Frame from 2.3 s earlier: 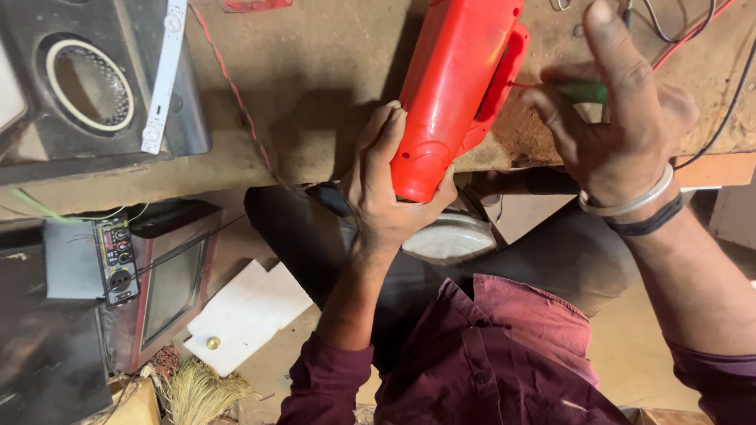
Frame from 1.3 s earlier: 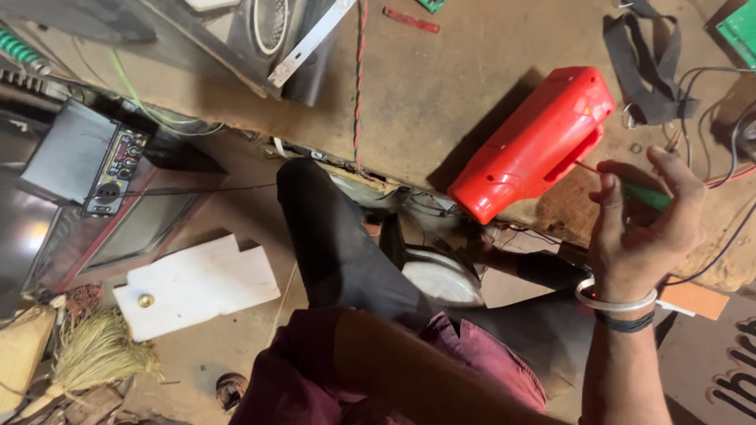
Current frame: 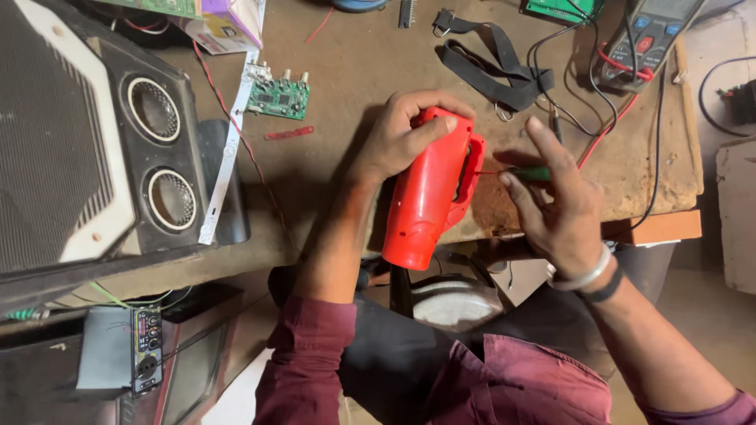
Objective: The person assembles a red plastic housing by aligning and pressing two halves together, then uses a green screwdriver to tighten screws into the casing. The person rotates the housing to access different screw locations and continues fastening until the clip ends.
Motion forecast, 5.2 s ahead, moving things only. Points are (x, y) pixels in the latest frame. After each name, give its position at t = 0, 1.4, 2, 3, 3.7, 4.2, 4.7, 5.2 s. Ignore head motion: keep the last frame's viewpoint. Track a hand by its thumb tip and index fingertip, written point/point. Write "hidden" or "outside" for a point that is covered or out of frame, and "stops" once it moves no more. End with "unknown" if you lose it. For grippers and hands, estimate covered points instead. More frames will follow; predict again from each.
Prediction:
red plastic torch housing: (431, 189) (428, 185) (420, 182) (417, 185) (419, 192) (415, 189) (414, 182) (419, 187)
green screwdriver: (526, 174) (537, 151) (508, 166) (504, 165) (546, 168) (560, 165) (559, 162) (518, 164)
left hand: (450, 123)/(465, 117) (442, 115)/(456, 111) (434, 116)/(445, 110) (425, 116)/(444, 113) (433, 119)/(441, 117) (437, 114)/(440, 116) (438, 106)/(443, 108) (436, 111)/(443, 110)
right hand: (505, 173)/(534, 116) (517, 149)/(543, 146) (493, 172)/(500, 115) (534, 169)/(499, 160) (532, 181)/(541, 169) (540, 180)/(546, 159) (560, 184)/(568, 173) (524, 180)/(503, 159)

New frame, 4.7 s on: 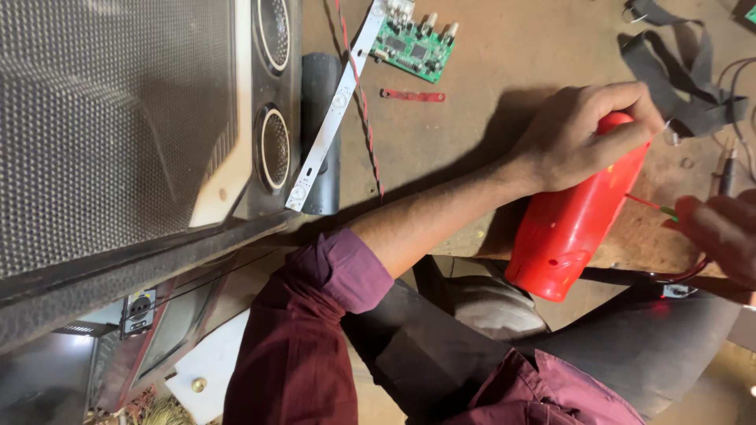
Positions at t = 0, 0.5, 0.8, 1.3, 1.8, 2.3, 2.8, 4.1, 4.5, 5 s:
red plastic torch housing: (576, 207) (576, 214) (576, 213) (589, 224) (587, 224) (584, 226) (589, 219) (553, 208) (560, 209) (560, 209)
green screwdriver: (673, 214) (670, 213) (665, 208) (672, 218) (665, 226) (657, 228) (658, 214) (721, 211) outside outside
black strap with metal clips: (679, 80) (679, 80) (679, 80) (679, 80) (679, 80) (679, 80) (679, 80) (679, 80) (711, 62) outside
left hand: (647, 130)/(643, 131) (639, 135)/(641, 134) (636, 133)/(644, 133) (646, 141)/(662, 144) (640, 142)/(661, 144) (639, 143)/(660, 149) (641, 133)/(664, 137) (584, 114)/(601, 119) (571, 60)/(583, 58) (557, 49)/(566, 45)
right hand: (667, 236)/(677, 227) (670, 232)/(653, 202) (661, 213)/(656, 210) (672, 224)/(685, 219) (674, 225)/(667, 214) (675, 232)/(660, 217) (678, 225)/(655, 199) (682, 205)/(691, 185) (741, 85)/outside outside

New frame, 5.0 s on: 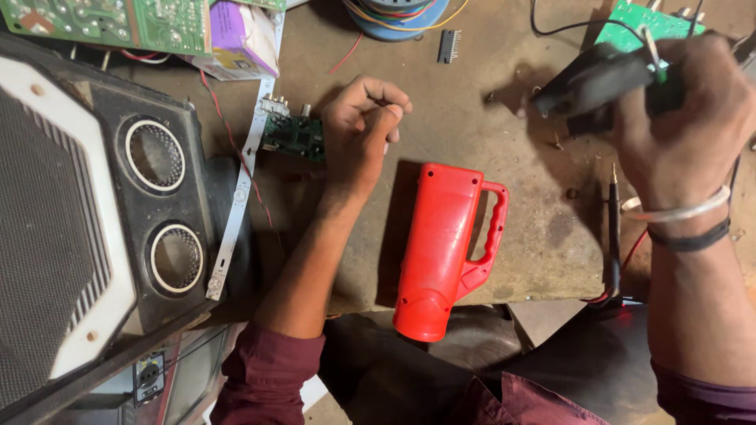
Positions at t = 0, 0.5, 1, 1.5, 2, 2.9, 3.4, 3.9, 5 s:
green screwdriver: (658, 68) (516, 93) (503, 100) (450, 157) (494, 96) (446, 123) (425, 158) (420, 163) (413, 158)
black strap with metal clips: (597, 83) (560, 58) stops
left hand: (394, 109)/(401, 104) (393, 105)/(399, 101) (396, 100)/(398, 97) (395, 98)/(396, 95) (394, 98)/(395, 94) (444, 203)/(462, 151) (442, 206)/(447, 156) (435, 210)/(451, 159) (442, 208)/(457, 170)
right hand: (635, 92)/(653, 76) (490, 98)/(505, 82) (461, 115)/(467, 110) (430, 172)/(426, 151) (475, 119)/(496, 90) (442, 125)/(453, 48) (439, 169)/(409, 122) (427, 168)/(401, 129) (414, 174)/(394, 126)

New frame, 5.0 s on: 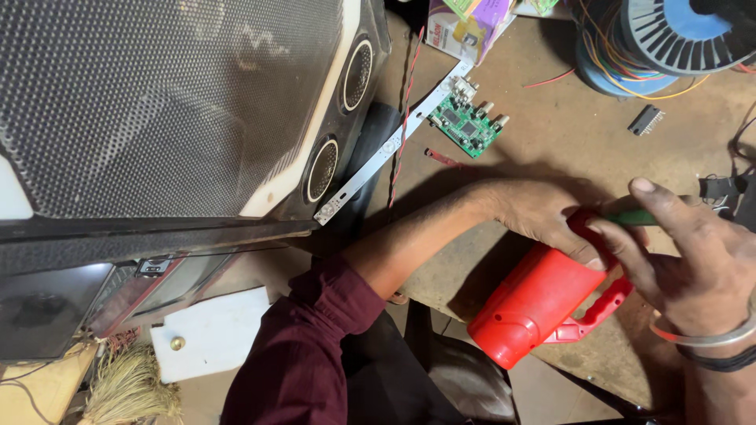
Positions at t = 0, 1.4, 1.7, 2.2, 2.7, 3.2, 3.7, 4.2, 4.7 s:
red plastic torch housing: (542, 293) (546, 299) (540, 302) (542, 306) (565, 305) (576, 318) (561, 301) (552, 298) (545, 290)
green screwdriver: (626, 218) (632, 232) (630, 235) (643, 242) (640, 238) (637, 235) (634, 231) (621, 235) (613, 224)
left hand: (589, 271)/(610, 246) (590, 276)/(614, 248) (586, 278)/(596, 259) (583, 276)/(623, 244) (597, 271)/(670, 227) (610, 287)/(697, 224) (599, 281)/(695, 210) (588, 261)/(688, 204) (582, 257)/(676, 199)
right hand: (602, 230)/(643, 184) (619, 256)/(632, 203) (615, 255)/(637, 210) (624, 258)/(647, 205) (626, 260)/(640, 232) (622, 274)/(630, 227) (622, 251)/(635, 210) (613, 260)/(623, 206) (607, 238)/(616, 187)

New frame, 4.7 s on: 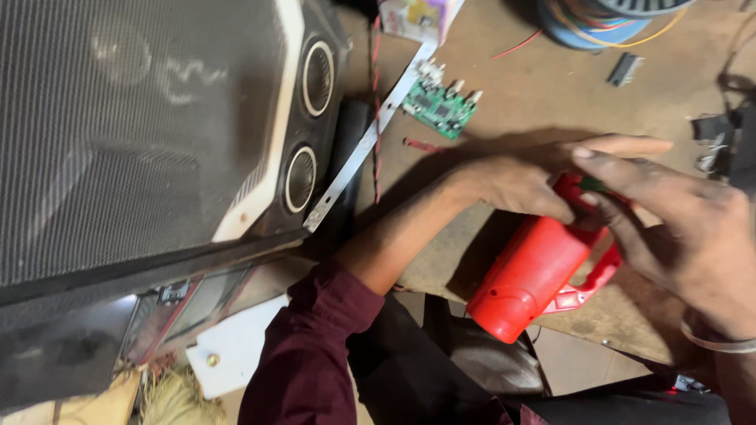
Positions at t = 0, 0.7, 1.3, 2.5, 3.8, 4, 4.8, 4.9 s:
red plastic torch housing: (537, 262) (534, 263) (552, 265) (543, 270) (564, 287) (554, 276) (575, 278) (575, 279)
green screwdriver: (591, 185) (611, 180) (626, 181) (608, 188) (633, 204) (637, 193) (720, 246) (728, 248)
left hand: (572, 222)/(653, 148) (584, 228)/(631, 175) (604, 229)/(619, 201) (593, 224)/(625, 211) (616, 226)/(706, 176) (593, 214)/(684, 165) (634, 250)/(685, 197) (630, 252)/(682, 200)
right hand: (589, 200)/(585, 148) (592, 195)/(609, 138) (602, 191)/(604, 150) (580, 197)/(610, 123) (613, 236)/(641, 170) (611, 215)/(653, 163) (708, 254)/(729, 239) (715, 250)/(734, 236)

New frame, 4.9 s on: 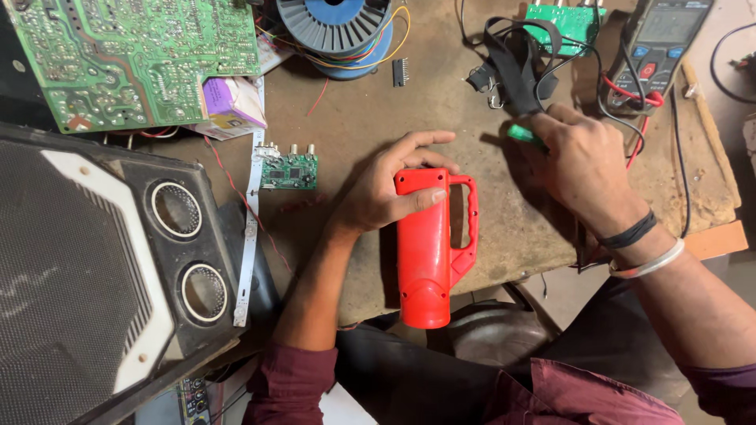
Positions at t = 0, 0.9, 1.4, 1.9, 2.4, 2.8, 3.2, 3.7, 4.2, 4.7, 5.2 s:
green screwdriver: (524, 136) (488, 157) (466, 151) (504, 105) (475, 150) (454, 158) (444, 161) (431, 171) (433, 173) (445, 164) (458, 162)
left hand: (440, 200)/(448, 137) (437, 201)/(448, 134) (438, 200)/(443, 129) (440, 197)/(444, 133) (438, 197)/(448, 159) stops
right hand: (518, 143)/(521, 125) (460, 178)/(466, 168) (438, 174)/(431, 151) (489, 124)/(479, 119) (467, 161)/(468, 128) (449, 176)/(443, 133) (452, 176)/(418, 137) (438, 189)/(396, 139) (438, 185)/(391, 123) (444, 182)/(403, 115) (448, 178)/(425, 108)

